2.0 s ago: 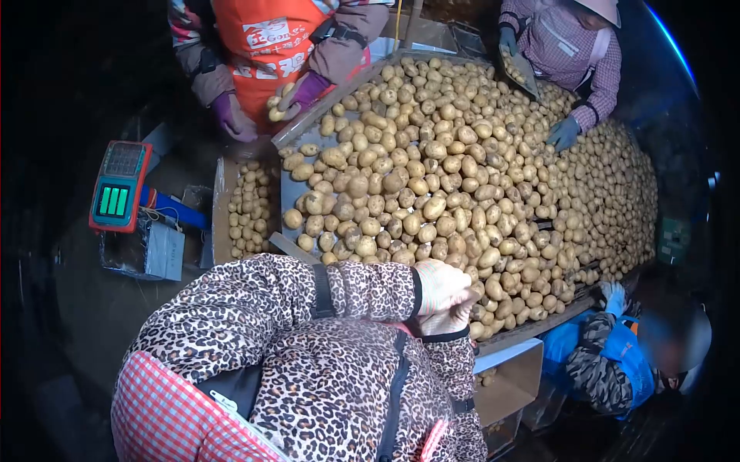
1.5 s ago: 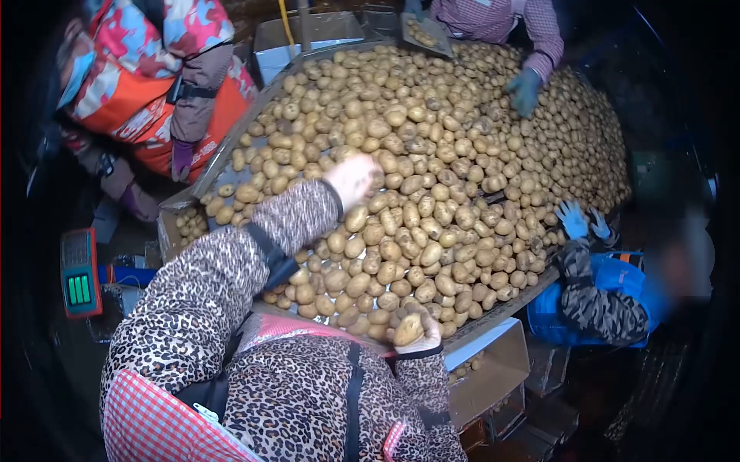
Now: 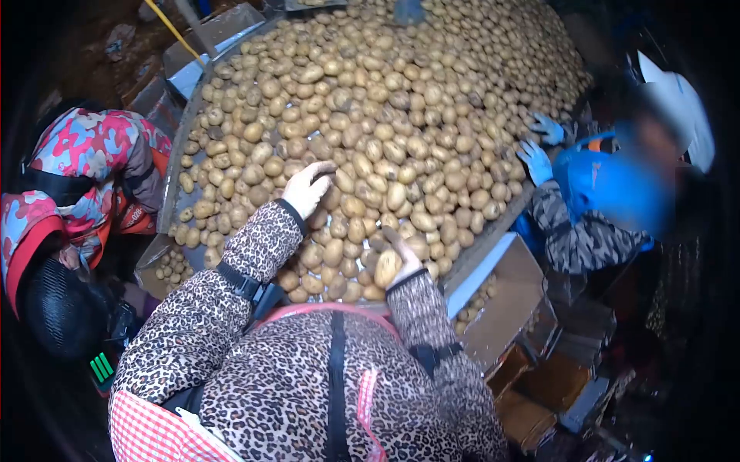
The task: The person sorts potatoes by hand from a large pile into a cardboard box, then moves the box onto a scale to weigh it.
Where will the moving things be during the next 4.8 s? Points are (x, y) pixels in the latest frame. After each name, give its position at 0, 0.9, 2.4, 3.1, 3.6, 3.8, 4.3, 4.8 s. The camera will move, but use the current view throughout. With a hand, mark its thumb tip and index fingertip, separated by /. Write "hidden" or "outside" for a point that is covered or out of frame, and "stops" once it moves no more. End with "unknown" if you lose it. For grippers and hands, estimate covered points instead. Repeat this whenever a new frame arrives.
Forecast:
large blemished yellow potato: hidden hidden hidden hidden hidden (327, 149) (441, 159) (356, 248)
left hand: (328, 181)/(333, 168) (383, 308)/(399, 304) (405, 298)/(417, 246) (368, 286)/(374, 267) (296, 280)/(300, 267) (297, 276)/(303, 263) (318, 262)/(323, 248) (359, 272)/(358, 228)
right hand: (394, 236)/(376, 232) (498, 332)/(502, 327) (418, 288)/(414, 257) (553, 271)/(547, 268) (366, 179)/(381, 146) (349, 157)/(346, 132) (454, 149)/(432, 150) (402, 231)/(380, 232)

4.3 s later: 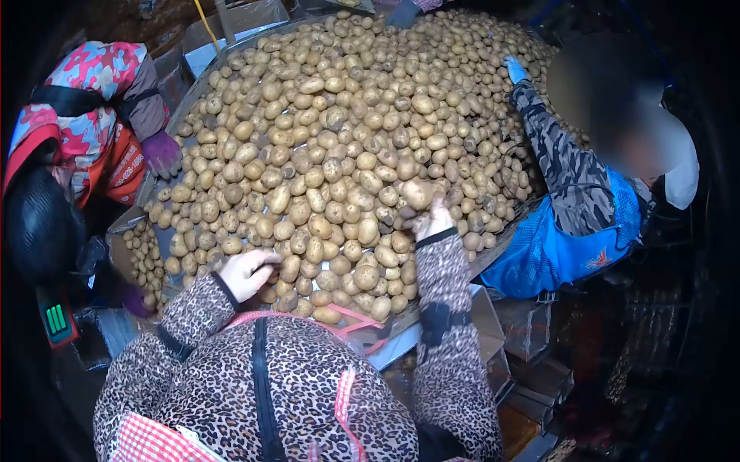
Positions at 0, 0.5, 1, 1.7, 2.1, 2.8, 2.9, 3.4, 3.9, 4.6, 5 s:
large blemished yellow potato: (417, 194) (308, 262) (322, 307) (352, 319) (368, 333) (335, 332) (333, 352) (419, 366) hidden hidden hidden
oval yellow potato: hidden hidden hidden hidden hidden hidden hidden hidden hidden (286, 273) (272, 259)
left hand: (271, 270)/(280, 257) (306, 286)/(315, 243) (321, 322)/(325, 280) (344, 333)/(357, 302) (341, 338)/(365, 309) (325, 313)/(340, 291) (339, 360)/(360, 322) (291, 290)/(299, 282) (255, 289)/(261, 277) (278, 260)/(283, 266) (261, 250)/(279, 258)
right hand: (432, 186)/(411, 184) (359, 255)/(338, 252) (298, 322)/(334, 284) (382, 333)/(380, 298) (341, 336)/(389, 310) (327, 346)/(341, 308) (357, 339)/(350, 308) (430, 350)/(422, 346) (397, 230)/(404, 215) (289, 262)/(294, 257) (299, 258)/(308, 250)

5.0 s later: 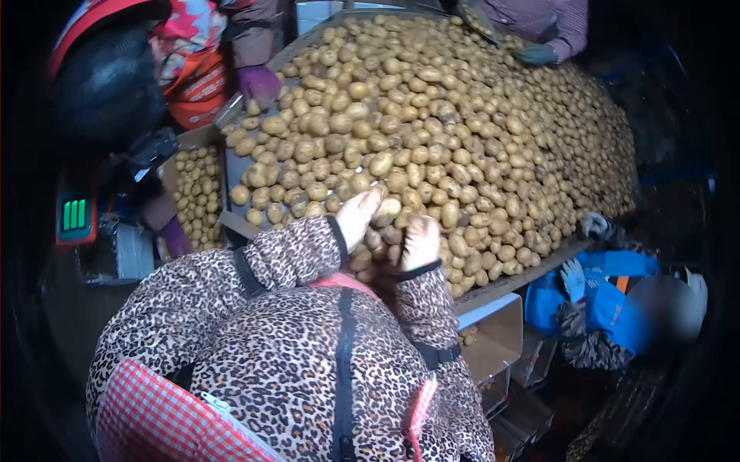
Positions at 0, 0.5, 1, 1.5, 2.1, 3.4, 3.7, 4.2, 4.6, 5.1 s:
oval yellow potato: (386, 211) (371, 262) hidden hidden hidden hidden hidden hidden hidden hidden
round yellow potato: hidden hidden hidden (356, 243) (391, 238) (380, 246) hidden hidden hidden hidden
left hand: (384, 199)/(389, 213) (363, 238)/(377, 264) (290, 199)/(292, 180) (348, 255)/(358, 222) (378, 208)/(378, 201) (384, 208)/(386, 218) (372, 200)/(376, 203) (211, 288)/(202, 267) (244, 260)/(240, 240) (383, 259)/(373, 219)
right hand: (407, 219)/(408, 216) (386, 245)/(378, 248) (421, 265)/(426, 250) (385, 243)/(363, 234) (419, 230)/(389, 224) (370, 262)/(388, 228) (457, 223)/(465, 208) (459, 217)/(461, 207) (454, 211)/(464, 199) (406, 209)/(367, 210)

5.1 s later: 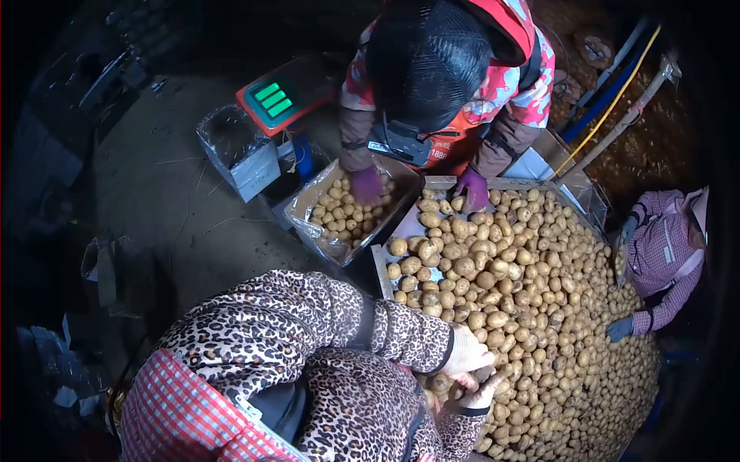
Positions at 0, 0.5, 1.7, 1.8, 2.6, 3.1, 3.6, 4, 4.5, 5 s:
round tan potato: hidden hidden hidden hidden hidden (494, 290) (457, 435) outside hidden hidden
left hand: (469, 386)/(483, 358) (476, 389)/(499, 366) (497, 349)/(492, 345) (493, 344)/(486, 343) (322, 283)/(334, 275) (372, 285)/(378, 278) (424, 366)/(430, 362) (392, 409)/(395, 406) (384, 413)/(389, 405) (383, 303)/(381, 299)
right hand: (509, 370)/(485, 350) (510, 381)/(482, 360) (515, 352)/(497, 342) (513, 350)/(494, 344) (504, 363)/(517, 359) (482, 291)/(502, 287) (467, 444)/(476, 427) outside outside (500, 374)/(510, 371)

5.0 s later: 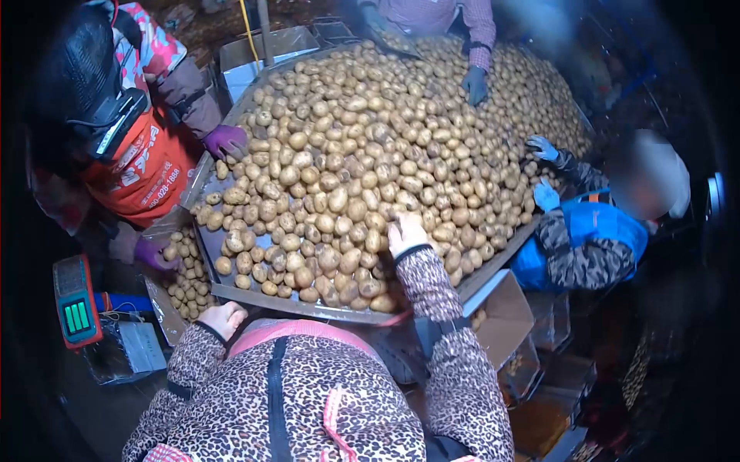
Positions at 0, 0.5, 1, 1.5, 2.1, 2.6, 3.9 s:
dirt-spotted potato: hidden (385, 133) (350, 182) (334, 254) hidden hidden hidden
left hand: (242, 315)/(243, 313) (257, 292)/(252, 291) (288, 252)/(284, 233) (344, 260)/(333, 235) (295, 238)/(310, 252) (202, 366)/(201, 357) (186, 412)/(185, 413)
right hand: (391, 225)/(396, 211) (384, 148)/(389, 138) (344, 180)/(346, 172) (340, 230)/(319, 244) (306, 252)/(308, 241) (427, 204)/(428, 183) (262, 306)/(248, 290)

